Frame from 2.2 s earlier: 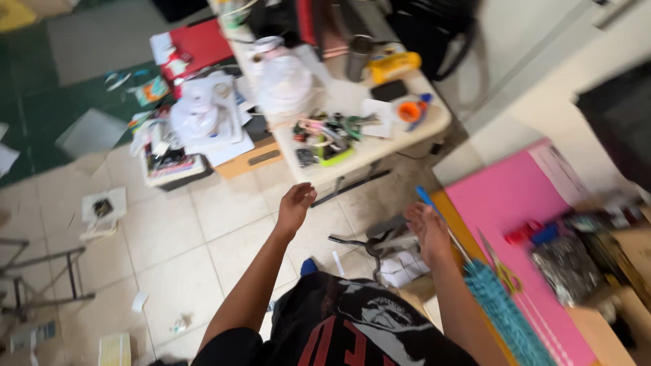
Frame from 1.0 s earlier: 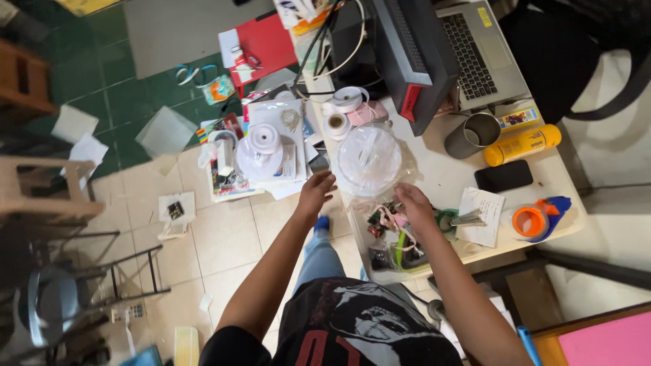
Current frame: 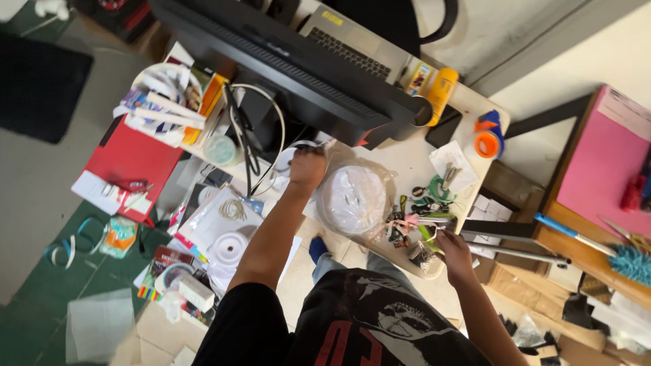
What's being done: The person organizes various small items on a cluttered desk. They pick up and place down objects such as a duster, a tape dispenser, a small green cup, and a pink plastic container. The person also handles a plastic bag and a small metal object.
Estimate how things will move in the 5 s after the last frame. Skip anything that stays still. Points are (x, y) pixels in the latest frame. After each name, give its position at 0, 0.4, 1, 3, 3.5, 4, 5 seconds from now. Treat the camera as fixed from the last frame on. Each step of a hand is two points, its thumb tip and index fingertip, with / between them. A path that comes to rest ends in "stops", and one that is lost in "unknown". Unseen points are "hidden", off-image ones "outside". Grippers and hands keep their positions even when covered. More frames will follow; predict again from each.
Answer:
pink wired mouse: (328, 161) (328, 161) (350, 157) hidden hidden outside outside
blue microfiber duster: (626, 261) (626, 261) (626, 261) (626, 261) (626, 261) (626, 261) outside
left hand: (323, 154)/(319, 153) (328, 160)/(320, 150) (320, 157)/(316, 137) unknown
right hand: (439, 232)/(440, 228) (427, 235)/(424, 231) (444, 271)/(440, 265) (507, 354)/(425, 310) (588, 286)/(512, 251) outside/(610, 340) outside

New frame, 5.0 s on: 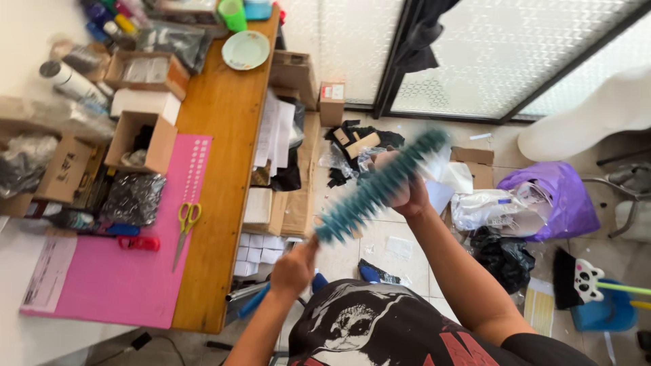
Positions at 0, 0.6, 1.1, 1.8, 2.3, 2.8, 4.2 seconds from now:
pink wired mouse: (392, 175) (383, 187) (385, 179) (381, 161) (388, 152) (370, 179) (288, 234)
blue microfiber duster: (366, 199) (407, 206) (343, 168) (345, 148) (353, 165) (212, 213) (197, 213)
left hand: (314, 250)/(316, 229) (350, 255)/(347, 239) (324, 241)/(315, 225) (316, 209)/(310, 196) (331, 238)/(326, 218) (216, 254)/(209, 244) (293, 249)/(287, 241)
right hand: (405, 160)/(386, 154) (398, 179)/(376, 174) (404, 151)/(382, 155) (395, 139)/(381, 141) (415, 139)/(403, 134) (378, 175)/(376, 163) (325, 258)/(322, 253)

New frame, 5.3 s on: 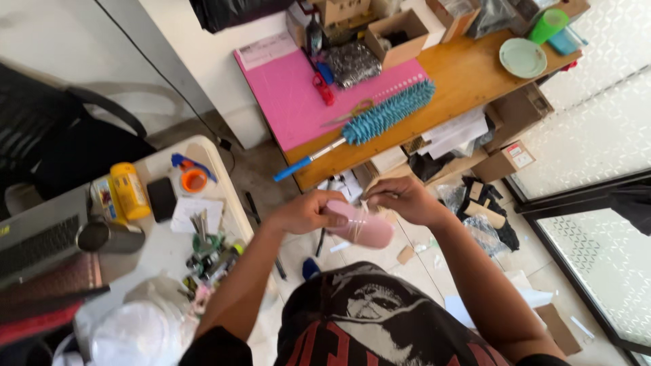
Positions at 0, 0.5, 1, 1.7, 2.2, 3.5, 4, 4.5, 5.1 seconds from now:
pink wired mouse: (359, 225) (343, 174) (309, 145) (277, 89) hidden hidden hidden hidden hidden
left hand: (347, 218)/(349, 208) (333, 178)/(333, 175) (305, 145)/(301, 138) (274, 76)/(271, 74) (274, 25)/(272, 28) (258, 61)/(252, 65) (265, 78)/(258, 83) (254, 237)/(247, 237) (152, 355)/(146, 365)
right hand: (376, 206)/(369, 197) (351, 181)/(344, 175) (324, 146)/(320, 145) (342, 133)/(347, 125) (390, 176)/(390, 175) unknown

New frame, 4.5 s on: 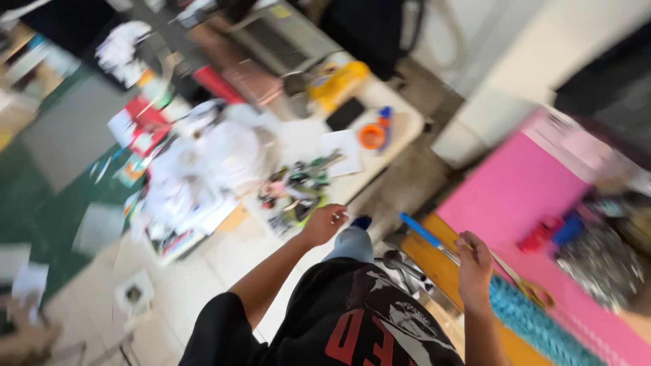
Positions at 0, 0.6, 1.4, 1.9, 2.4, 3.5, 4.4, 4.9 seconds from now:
white ribbon roll in clear plastic bag: (239, 153) (239, 153) (224, 143) (267, 181) (293, 203) (256, 173) (232, 151) (232, 151)
left hand: (347, 218)/(345, 211) (235, 170)/(228, 168) (209, 149)/(212, 141) (239, 218)/(240, 187) (275, 182)/(292, 166) (240, 176)/(247, 165) (286, 201)/(283, 191) (286, 197)/(287, 178)
right hand: (460, 243)/(464, 234) (370, 211)/(374, 205) (311, 203)/(317, 197) (302, 195)/(309, 177) (286, 193)/(297, 165) (292, 200)/(311, 177) (323, 230)/(332, 229) (313, 224)/(323, 220)

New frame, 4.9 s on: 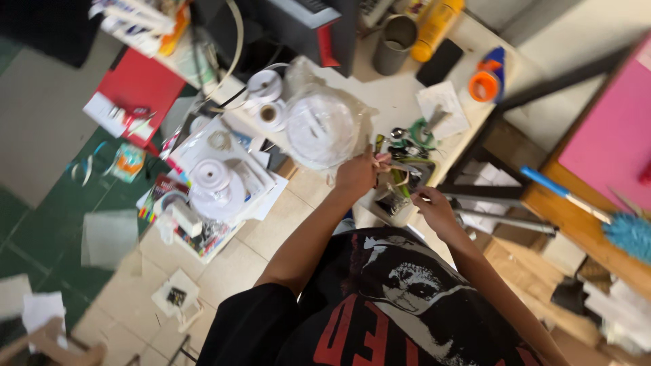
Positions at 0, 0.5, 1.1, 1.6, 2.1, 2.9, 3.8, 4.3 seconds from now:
white ribbon roll in clear plastic bag: (321, 127) (321, 127) (321, 127) (312, 127) (317, 130) (312, 116) (296, 129) (278, 141)
bundled pink cord: (382, 163) (363, 165) stops
left hand: (375, 169)/(369, 148) (328, 206)/(315, 193) (234, 290)/(261, 246) (200, 248)/(216, 235) (306, 158)/(303, 148) (289, 127)/(292, 122) (285, 111)/(286, 110) (285, 139)/(298, 127)
right hand: (412, 194)/(414, 187) (402, 186)/(400, 176) (341, 194)/(336, 183) (329, 124)/(335, 108) (349, 132)/(349, 128) (331, 111)/(335, 103) (306, 125)/(291, 91) (309, 126)/(299, 123)

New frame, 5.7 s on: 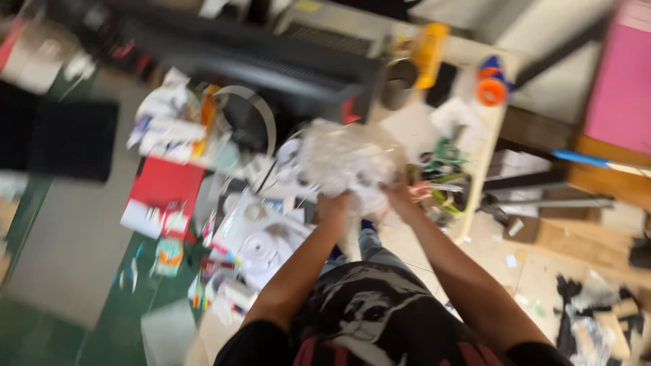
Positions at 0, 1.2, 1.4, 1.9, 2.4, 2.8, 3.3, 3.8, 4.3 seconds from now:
white ribbon roll in clear plastic bag: (353, 166) (340, 165) (340, 165) (340, 165) (340, 165) (340, 165) (340, 165) (340, 165) hidden
small clear bag of dark metal parts: (439, 222) (439, 222) (439, 222) (431, 214) (416, 215) (574, 219) outside outside outside
left hand: (352, 182)/(329, 178) (423, 224)/(428, 202) (452, 235)/(437, 215) (432, 222)/(428, 189) (423, 219)/(421, 201) (575, 228)/(576, 211) outside outside outside
right hand: (371, 175)/(390, 160) (429, 266)/(445, 259) (430, 271)/(445, 263) (473, 273)/(481, 262) (512, 271)/(517, 262) (588, 265)/(580, 255) outside outside outside

